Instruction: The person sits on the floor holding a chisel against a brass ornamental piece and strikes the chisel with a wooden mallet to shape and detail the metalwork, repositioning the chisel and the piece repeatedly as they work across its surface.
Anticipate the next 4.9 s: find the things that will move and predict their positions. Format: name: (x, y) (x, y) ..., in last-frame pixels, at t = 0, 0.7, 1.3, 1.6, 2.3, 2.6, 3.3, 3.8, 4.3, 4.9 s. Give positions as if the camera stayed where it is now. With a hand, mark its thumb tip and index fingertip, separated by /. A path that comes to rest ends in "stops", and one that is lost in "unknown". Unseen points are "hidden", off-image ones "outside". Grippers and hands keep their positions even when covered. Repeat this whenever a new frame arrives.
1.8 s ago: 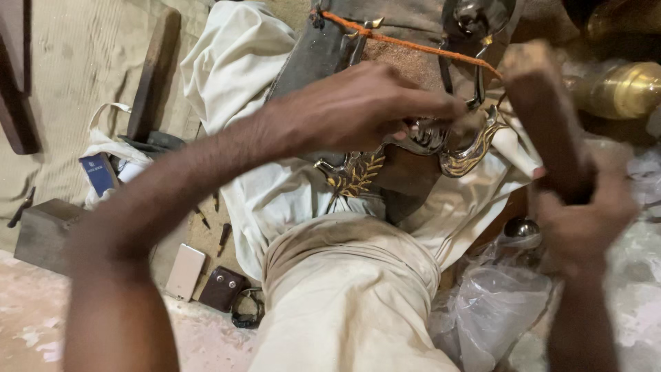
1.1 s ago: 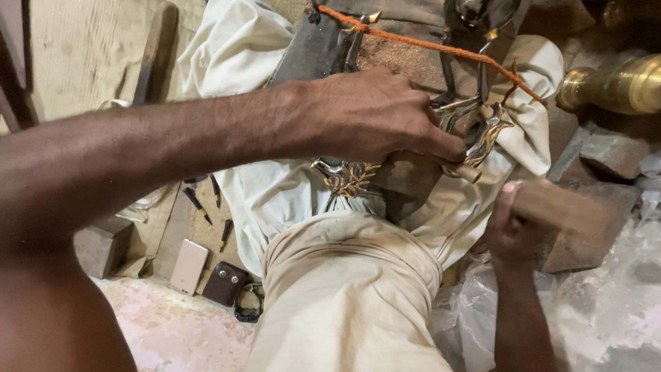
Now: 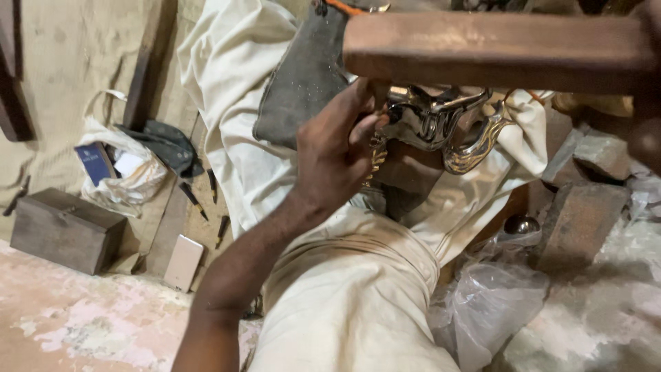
wooden bar mallet: (501, 52) (599, 61) (522, 151) (610, 99) (528, 14) (438, 45) (407, 86) (395, 55) (456, 33) (548, 102)
small metal chisel: (380, 95) (371, 62) (461, 115) (453, 91) (362, 92) hidden hidden hidden (374, 90) (451, 64)
left hand: (373, 117)/(376, 81) (389, 91)/(389, 39) (424, 106)/(473, 98) (412, 96)/(477, 71) (370, 113)/(358, 80) (368, 114)/(341, 89) (364, 127)/(330, 107) (369, 115)/(337, 101) (378, 102)/(365, 59) (412, 85)/(469, 55)
right hand: (531, 76)/(565, 15) (550, 128)/(610, 74) (501, 187)/(535, 171) (548, 157)/(593, 132) (570, 48)/(568, 37) (557, 20)/(556, 21) (532, 22)/(530, 40) outside (579, 40)/outside (499, 183)/(544, 160)

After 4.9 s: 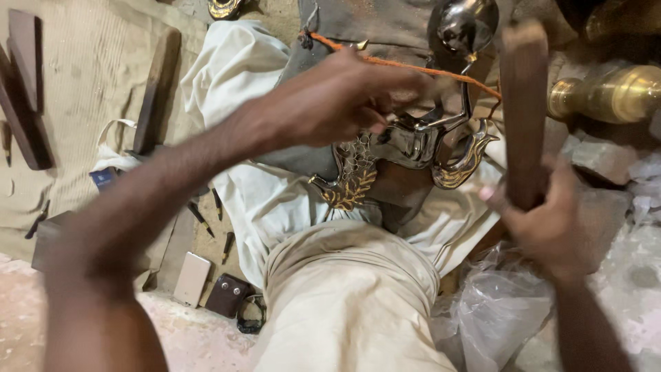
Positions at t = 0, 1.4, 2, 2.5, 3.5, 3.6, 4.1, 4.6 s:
wooden bar mallet: (526, 119) (509, 39) (404, 51) (324, 124) (578, 90) (505, 130) (542, 210) (483, 181)
small metal chisel: (418, 95) (375, 77) hidden hidden (406, 89) (411, 101) (418, 150) (419, 120)
left hand: (386, 114)/(434, 87) (360, 110)/(378, 63) (343, 126)/(322, 95) (340, 147)/(316, 134) (375, 116)/(410, 71) (369, 114)/(415, 86) (374, 124)/(432, 132) (379, 117)/(428, 109)
right hand: (484, 197)/(527, 173) (539, 114)/(554, 59) (490, 72)/(489, 6) (431, 89)/(400, 29) (514, 173)/(556, 136) (506, 185)/(540, 154) (458, 220)/(477, 223) (457, 214)/(499, 196)

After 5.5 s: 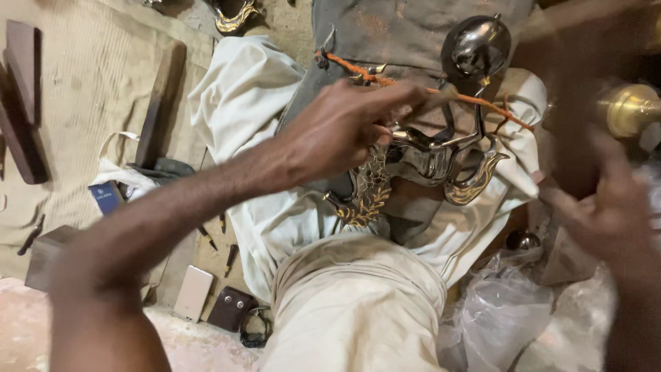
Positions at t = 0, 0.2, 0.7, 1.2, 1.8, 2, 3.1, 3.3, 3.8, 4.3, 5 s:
wooden bar mallet: (573, 109) (572, 57) (397, 75) (476, 49) (550, 102) (552, 165) (483, 227) (541, 191) (546, 102) (534, 6) (415, 7)
small metal chisel: (426, 107) (386, 95) (324, 137) (356, 110) (385, 127) (397, 139) (377, 189) (360, 122) (365, 134) (327, 108) (302, 124)
left hand: (376, 123)/(420, 99) (354, 128)/(386, 86) (351, 145)/(324, 131) (351, 143)/(347, 91) (343, 146)/(382, 118) (355, 147)/(397, 130) (341, 159)/(386, 180) (347, 153)/(370, 111) (342, 148)/(365, 117) (336, 139)/(320, 86) (325, 145)/(303, 116)
right hand: (542, 188)/(580, 154) (557, 123)/(574, 68) (496, 102)/(480, 27) (572, 133)/(559, 66) (557, 191)/(584, 160) (530, 216)/(586, 200) (487, 241)/(497, 237) (509, 229)/(559, 216) (575, 187)/(575, 151) (517, 86)/(492, 52) (522, 88)/(501, 59)

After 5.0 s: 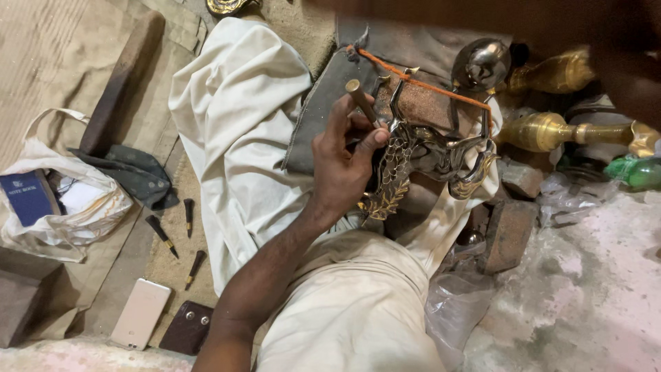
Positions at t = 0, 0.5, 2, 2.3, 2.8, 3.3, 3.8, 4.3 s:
wooden bar mallet: (485, 12) (514, 70) (554, 220) (500, 286) (549, 161) (424, 88) (453, 61) (563, 81)
small metal chisel: (365, 105) (393, 112) (420, 180) (409, 196) (337, 89) (353, 127) (365, 121) (408, 133)
left hand: (384, 128)/(368, 97) (378, 137)/(393, 100) (377, 164)/(423, 170) (364, 165)/(414, 183) (360, 130)/(351, 90) (373, 137)/(347, 115) (378, 138)/(363, 102) (374, 150)/(412, 115)
right hand: (569, 87)/(558, 63) (591, 136)/(584, 116) (548, 208)/(577, 199) (533, 220)/(566, 228) (558, 185)/(594, 170) (525, 88)/(509, 48) (520, 96)/(515, 59) (541, 154)/(555, 123)

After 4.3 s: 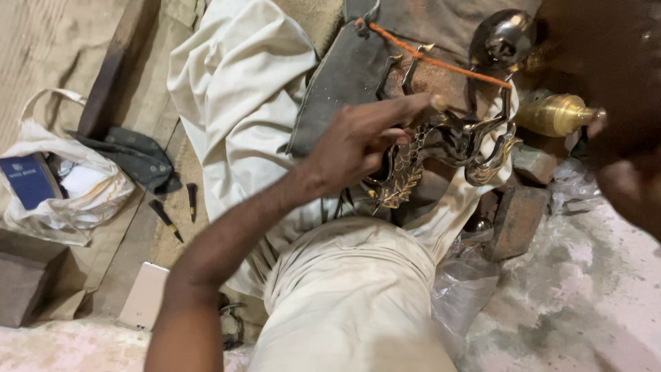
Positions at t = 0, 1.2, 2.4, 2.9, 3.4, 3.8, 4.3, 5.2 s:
wooden bar mallet: (599, 57) (506, 201) (569, 152) (508, 33) (576, 53) (543, 68) (516, 177) (561, 239)
small metal chisel: (421, 116) (424, 169) (394, 85) (365, 116) (396, 118) (423, 109) (459, 151) (487, 189)
left hand: (384, 134)/(427, 96) (380, 150)/(447, 161) (402, 115)/(414, 69) (397, 134)/(362, 103) (406, 136)/(398, 93) (404, 139)/(430, 88) (411, 144)/(485, 135) (443, 158)/(493, 175)
right hand: (567, 139)/(586, 104) (540, 210)/(564, 208) (538, 196)/(587, 178) (576, 92)/(575, 41) (614, 104)/(600, 63) (616, 144)/(590, 108) (530, 209)/(562, 186) (510, 217)/(544, 214)

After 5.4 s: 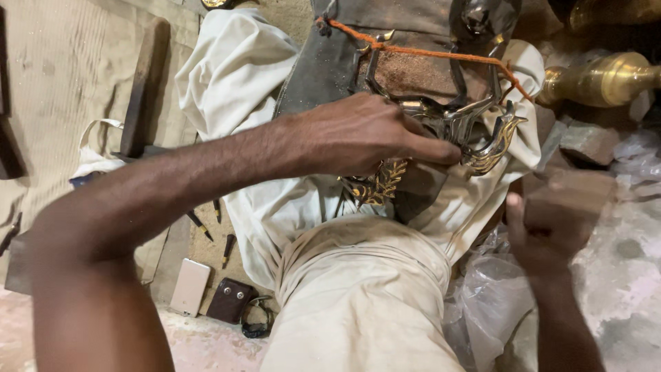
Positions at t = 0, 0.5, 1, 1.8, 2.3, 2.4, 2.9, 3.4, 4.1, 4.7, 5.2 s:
wooden bar mallet: (566, 205) (516, 115) (376, 76) (494, 77) (530, 123) (578, 96) (502, 182) (545, 224) (538, 93) (442, 73) (511, 44)
small metal chisel: (444, 167) (385, 107) (333, 134) (377, 110) (418, 113) (426, 121) (446, 151) (460, 178) (411, 115) (365, 118) (413, 107)
left hand: (392, 150)/(459, 153) (362, 133)/(377, 88) (361, 143)/(320, 118) (370, 142)/(381, 83) (376, 147)/(421, 95) (374, 147)/(426, 102) (410, 141)/(462, 141) (425, 156)/(457, 161) (369, 130)/(418, 95) (377, 133)/(360, 95) (377, 141)/(413, 84)
right hand: (518, 201)/(551, 190) (580, 168)/(598, 102) (526, 49)/outside (610, 125)/(596, 86) (553, 176)/(597, 137) (548, 173)/(596, 143) (482, 204)/(516, 194) (504, 205)/(543, 203) (563, 129)/(565, 104) (571, 87)/(544, 38) (593, 134)/(560, 94)

